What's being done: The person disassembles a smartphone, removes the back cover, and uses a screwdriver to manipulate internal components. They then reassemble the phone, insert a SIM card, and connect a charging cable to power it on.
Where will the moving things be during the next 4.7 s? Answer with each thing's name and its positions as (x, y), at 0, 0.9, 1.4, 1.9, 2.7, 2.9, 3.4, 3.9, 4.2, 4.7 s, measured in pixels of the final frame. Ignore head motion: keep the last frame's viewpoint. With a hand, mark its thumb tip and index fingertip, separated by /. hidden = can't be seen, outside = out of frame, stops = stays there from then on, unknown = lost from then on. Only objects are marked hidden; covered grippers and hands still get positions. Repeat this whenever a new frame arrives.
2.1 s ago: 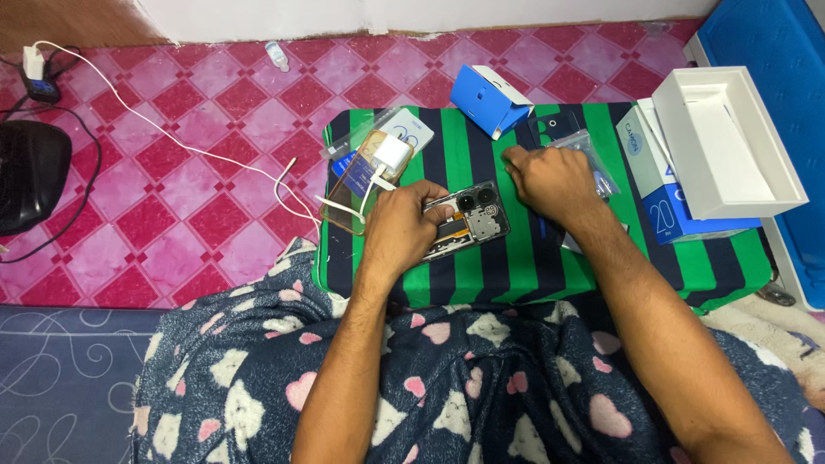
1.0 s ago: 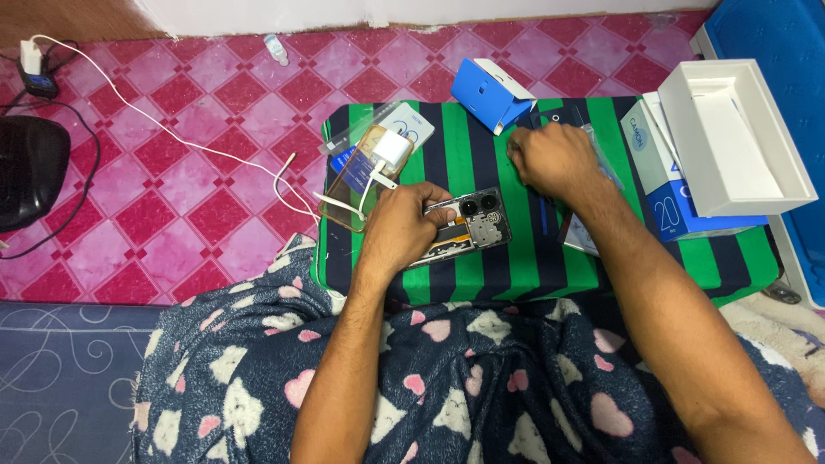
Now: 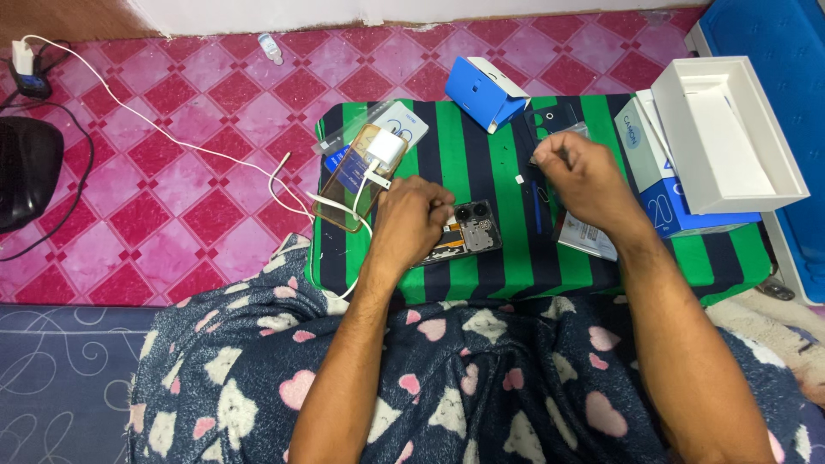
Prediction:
small black screwdriver: hidden (493, 193) (526, 174) (513, 184) (513, 186) (519, 177) (514, 194) (504, 199) stops
left hand: (449, 209)/(449, 199) (473, 197)/(481, 201) (455, 187)/(463, 193) (460, 200)/(466, 207) (467, 194)/(474, 201) (475, 186)/(482, 193) (455, 182)/(456, 188) (456, 186)/(456, 190) (457, 187)/(457, 192) (463, 191)/(459, 195)
right hand: (537, 151)/(533, 155) (487, 204)/(494, 186) (524, 168)/(506, 172) (507, 193)/(507, 178) (504, 188)/(506, 181) (512, 177)/(512, 174) (509, 191)/(509, 196) (501, 197)/(501, 199) (498, 196)/(501, 196) (495, 202)/(501, 199)

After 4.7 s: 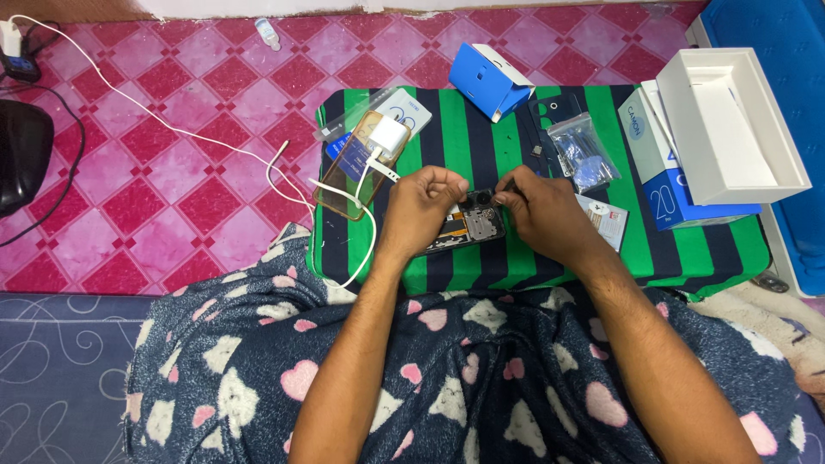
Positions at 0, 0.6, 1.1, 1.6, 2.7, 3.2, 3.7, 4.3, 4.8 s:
small black screwdriver: (507, 191) (480, 207) (479, 207) (471, 206) (475, 207) (471, 200) (466, 197) (473, 179) (467, 149)
left hand: (464, 183)/(460, 187) (481, 216)/(486, 201) (482, 214)/(486, 205) (493, 214)/(487, 201) (492, 207)/(492, 198) (489, 213)/(489, 203) (484, 193)/(484, 185) (477, 186)/(477, 176) (472, 183)/(486, 186)
right hand: (497, 194)/(502, 191) (489, 200)/(508, 199) (493, 203)/(505, 200) (480, 196)/(507, 202) (496, 187)/(517, 190) (484, 188)/(508, 204) (542, 156)/(539, 150) (507, 150)/(517, 150) (488, 178)/(485, 173)

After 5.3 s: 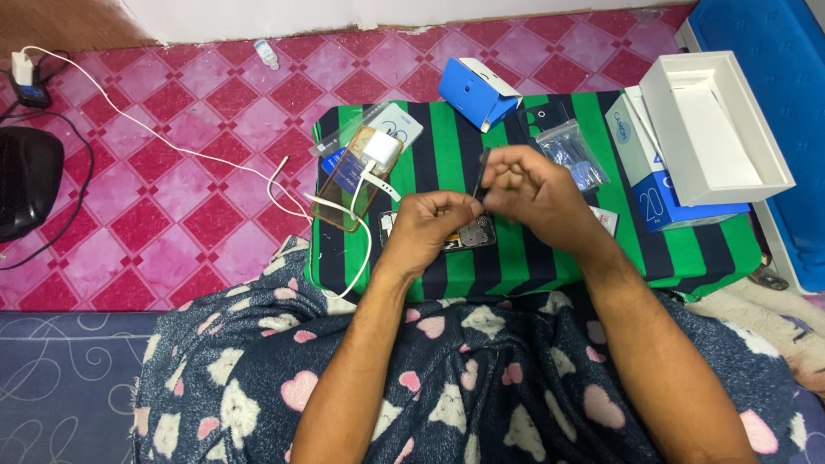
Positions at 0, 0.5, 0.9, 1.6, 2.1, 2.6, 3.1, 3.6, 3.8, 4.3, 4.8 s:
small black screwdriver: (481, 177) (521, 168) (507, 180) (505, 187) (504, 188) (503, 189) (501, 190) (509, 185) (493, 204) (487, 216) (485, 216)
left hand: (472, 211)/(479, 209) (458, 194)/(467, 199) (455, 189)/(467, 194) (454, 189)/(469, 193) (456, 189)/(469, 193) (456, 190)/(469, 193) (456, 191)/(471, 194) (456, 198)/(463, 199) (443, 207)/(440, 195) stops
right hand: (490, 197)/(486, 168) (518, 172)/(510, 169) (499, 183)/(498, 173) (493, 187)/(494, 182) (491, 187)/(499, 179) (490, 190)/(498, 181) (488, 191)/(501, 181) (498, 183)/(509, 176) (487, 204)/(496, 198) (485, 219)/(491, 211) (483, 220)/(487, 212)

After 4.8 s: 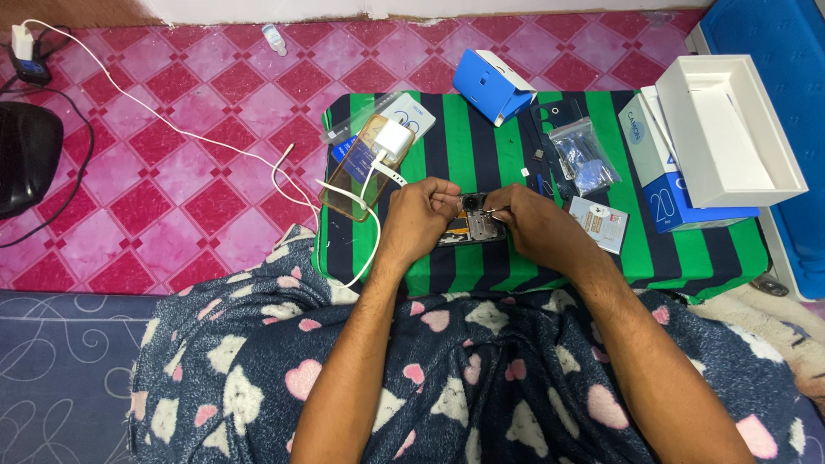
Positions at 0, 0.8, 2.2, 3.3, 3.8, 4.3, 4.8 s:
small black screwdriver: (496, 210) (500, 205) (497, 207) (498, 206) (500, 206) (498, 207) (472, 203)
left hand: (456, 202)/(454, 192) (458, 203)/(456, 191) (458, 202)/(458, 192) (458, 203)/(459, 193) (458, 203)/(459, 192) (459, 204)/(460, 193) (473, 208)/(475, 194)
right hand: (494, 214)/(499, 206) (497, 208)/(504, 200) (494, 209)/(499, 199) (495, 208)/(503, 198) (494, 208)/(502, 199) (494, 209)/(500, 199) (486, 194)/(504, 194)

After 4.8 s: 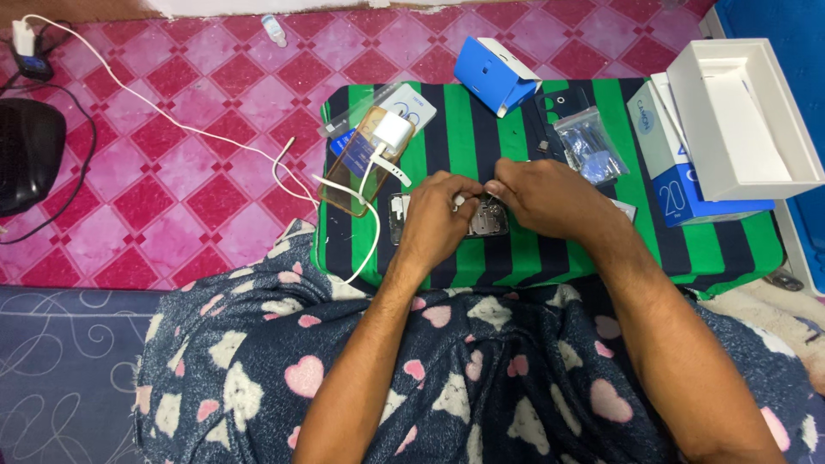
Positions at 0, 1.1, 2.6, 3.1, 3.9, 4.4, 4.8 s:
small black screwdriver: (474, 197) (472, 198) (470, 199) (470, 199) (473, 197) (477, 160) (484, 176)
left hand: (476, 202)/(478, 188) (490, 202)/(495, 184) (492, 197)/(490, 192) (490, 198)/(489, 191) (491, 199)/(489, 192) (491, 188)/(499, 188) (492, 203)/(496, 208)
right hand: (489, 187)/(507, 187) (482, 192)/(515, 184) (512, 131)/(514, 128) (515, 143)/(527, 141) (758, 136)/(770, 143) (532, 177)/(534, 171) (498, 208)/(507, 200)

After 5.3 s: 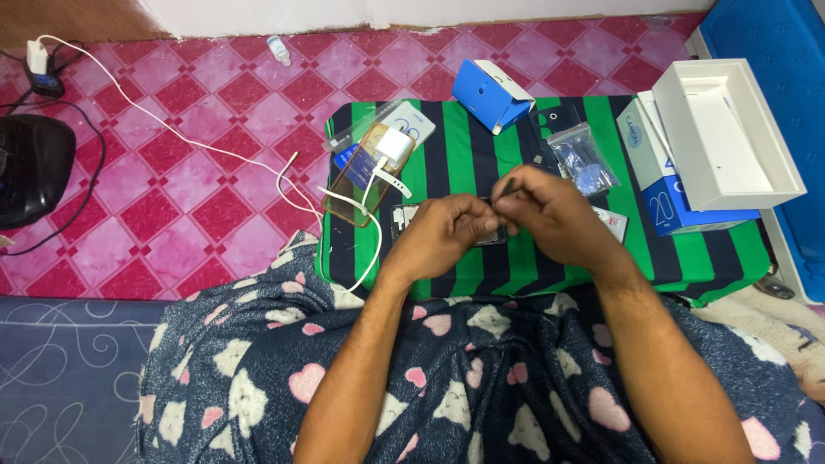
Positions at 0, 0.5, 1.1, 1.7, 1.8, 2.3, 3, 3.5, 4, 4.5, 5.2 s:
small black screwdriver: (505, 192) (528, 182) (522, 188) (520, 193) (521, 193) (518, 197) (521, 183) (491, 207) (485, 209) (480, 209) (455, 210)
left hand: (495, 222)/(493, 225) (487, 210)/(491, 220) (489, 215)/(492, 226) (483, 212)/(489, 226) (480, 208)/(488, 222) (476, 197)/(487, 208) (476, 191)/(476, 197) (453, 185)/(448, 190) (458, 188)/(452, 192) (459, 194)/(455, 195) (475, 217)/(476, 205)
right hand: (501, 203)/(498, 204) (525, 185)/(526, 176) (520, 191)/(521, 182) (517, 197)/(518, 187) (517, 198)/(521, 184) (511, 203)/(525, 187) (514, 184)/(526, 177) (487, 210)/(496, 202) (480, 213)/(490, 204) (476, 212)/(485, 205) (463, 199)/(491, 187)

